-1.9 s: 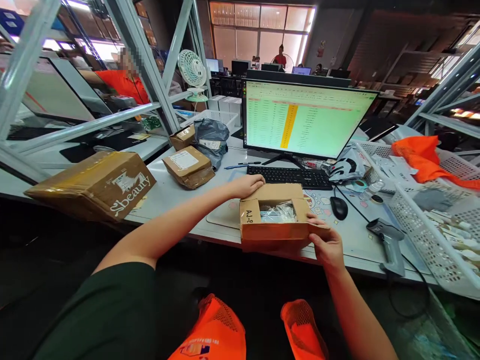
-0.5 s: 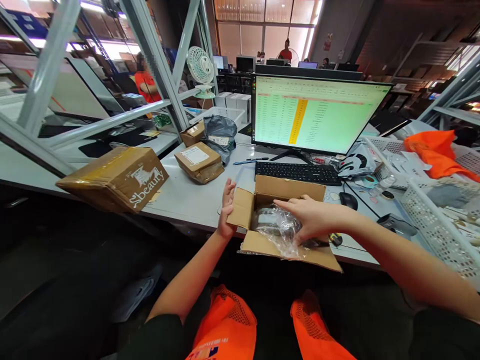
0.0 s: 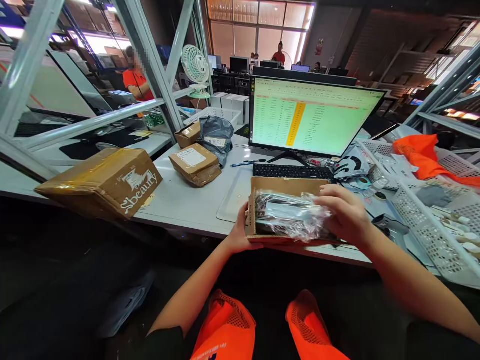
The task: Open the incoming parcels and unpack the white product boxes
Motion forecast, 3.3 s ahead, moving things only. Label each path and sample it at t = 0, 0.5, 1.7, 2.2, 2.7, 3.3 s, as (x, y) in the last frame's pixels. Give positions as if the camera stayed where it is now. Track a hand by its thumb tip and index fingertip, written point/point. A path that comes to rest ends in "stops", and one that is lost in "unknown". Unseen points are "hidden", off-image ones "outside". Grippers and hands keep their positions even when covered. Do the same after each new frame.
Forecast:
small brown cardboard box marked AJ-8#: (289, 212) (228, 212) (203, 209) (167, 192) stops
clear plastic wrapping bag: (294, 217) (293, 221) (258, 228) (303, 204) (267, 218) (292, 177)
oval Sbeauty zip case with light blue trim: (287, 213) (284, 221) (268, 228) (321, 213) (291, 221) (285, 179)
left hand: (263, 248)/(245, 201) (213, 230)/(187, 216) (186, 231)/(149, 214) (168, 216)/(122, 212) (238, 234)/(228, 209) (236, 216)/(233, 210)
right hand: (322, 209)/(310, 209) (312, 232)/(312, 238) (282, 225)/(273, 224) (333, 212)/(327, 211) unknown

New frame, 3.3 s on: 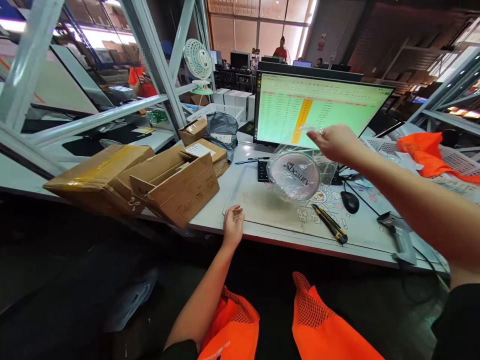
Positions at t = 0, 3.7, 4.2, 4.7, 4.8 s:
oval Sbeauty zip case with light blue trim: (294, 176) hidden hidden (278, 198) (278, 198)
left hand: (243, 212)/(240, 206) (335, 227)/(342, 201) unknown

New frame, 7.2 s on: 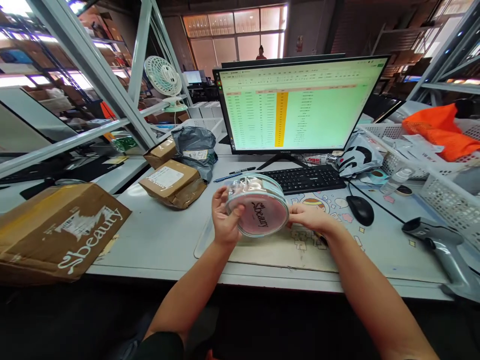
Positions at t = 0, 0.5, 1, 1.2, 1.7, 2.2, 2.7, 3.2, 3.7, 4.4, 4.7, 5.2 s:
oval Sbeauty zip case with light blue trim: (257, 205) (251, 202) (244, 197) (253, 196) (264, 203) (242, 189) (268, 243) (268, 243) (268, 243) (266, 241) (268, 247) (268, 247)
beige bra pads: hidden hidden hidden hidden hidden (291, 192) (288, 191) (268, 202) (269, 203) (306, 175) (296, 180) (264, 200)
left hand: (244, 206)/(227, 188) (229, 197)/(248, 195) unknown
right hand: (281, 222)/(288, 228) (251, 232)/(254, 239) (270, 221)/(264, 222) (280, 207)/(272, 195) (280, 216)/(275, 213) (294, 199)/(297, 202) (288, 199)/(288, 193) (276, 209)/(277, 202) (278, 208)/(279, 201) (312, 185)/(313, 176) (296, 191)/(300, 178) (268, 222)/(270, 189)

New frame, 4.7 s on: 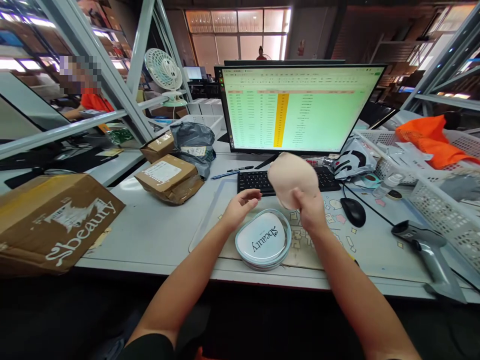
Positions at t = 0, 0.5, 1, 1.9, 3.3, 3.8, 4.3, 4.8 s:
oval Sbeauty zip case with light blue trim: (263, 239) (263, 239) (263, 239) (263, 239) (238, 193) (229, 178) (226, 178) (237, 175)
beige bra pads: (293, 180) (261, 199) (259, 199) (269, 194) (310, 175) (266, 203) (249, 215) (257, 212)
left hand: (260, 201)/(261, 192) (261, 210)/(264, 191) (256, 205)/(255, 187) (263, 203)/(262, 189) (217, 190)/(235, 184) (233, 186)/(232, 177) (236, 186)/(219, 175) (239, 183)/(243, 175)
right hand: (292, 191)/(297, 178) (264, 220)/(267, 188) (268, 219)/(267, 189) (276, 201)/(276, 192) (315, 183)/(317, 176) (278, 207)/(270, 201) (254, 227)/(253, 202) (266, 220)/(260, 200)

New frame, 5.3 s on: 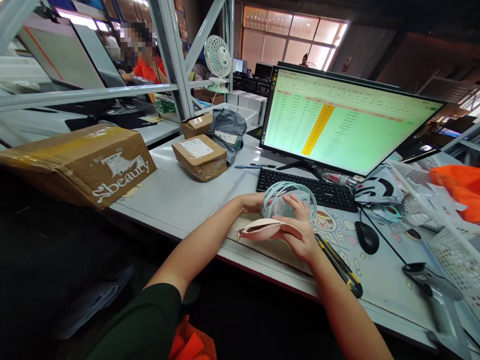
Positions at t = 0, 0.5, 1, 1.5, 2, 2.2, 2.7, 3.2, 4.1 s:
oval Sbeauty zip case with light blue trim: (289, 203) (292, 209) (294, 224) (302, 216) (304, 220) (302, 219) (311, 224) (304, 240) (261, 270)
beige bra pads: (270, 230) (284, 225) (347, 251) (309, 233) (287, 235) (290, 234) (306, 230) (303, 248) (258, 278)
left hand: (277, 204)/(283, 195) (274, 209)/(289, 199) (276, 215)/(294, 208) (289, 221)/(297, 205) (284, 223)/(298, 205) (282, 224)/(301, 207) (293, 241)/(300, 197) (297, 258)/(296, 207) (259, 299)/(247, 225)
right hand: (280, 230)/(270, 221) (294, 228)/(283, 220) (360, 266)/(355, 240) (310, 249)/(299, 230) (288, 234)/(286, 233) (289, 235)/(289, 233) (331, 227)/(322, 221) (332, 251)/(319, 241) (304, 266)/(289, 253)

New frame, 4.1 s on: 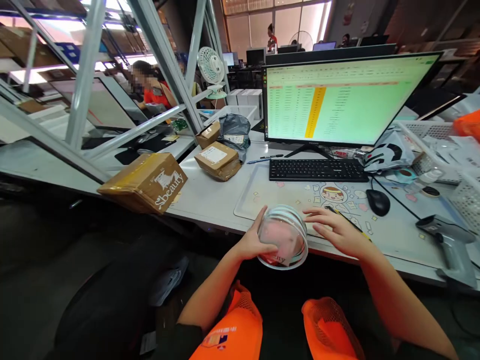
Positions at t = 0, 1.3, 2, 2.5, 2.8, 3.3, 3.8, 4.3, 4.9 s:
oval Sbeauty zip case with light blue trim: (282, 237) (270, 294) (279, 310) (263, 292) (282, 239) (298, 215) stops
black computer mouse: (378, 202) (378, 202) (378, 202) (378, 202) (374, 197) (371, 195) (371, 198) (376, 195) (374, 195)
left hand: (280, 251)/(264, 206) (259, 283)/(275, 264) (274, 268)/(285, 263) (251, 262)/(258, 255) (270, 217)/(272, 210) (286, 173)/(287, 169) (287, 179)/(285, 170) (287, 180)/(285, 171) (290, 184)/(287, 171)
right hand: (310, 226)/(299, 219) (295, 277)/(296, 282) (283, 262)/(290, 266) (298, 316)/(300, 321) (366, 198)/(371, 193) (366, 196)/(369, 188) stops

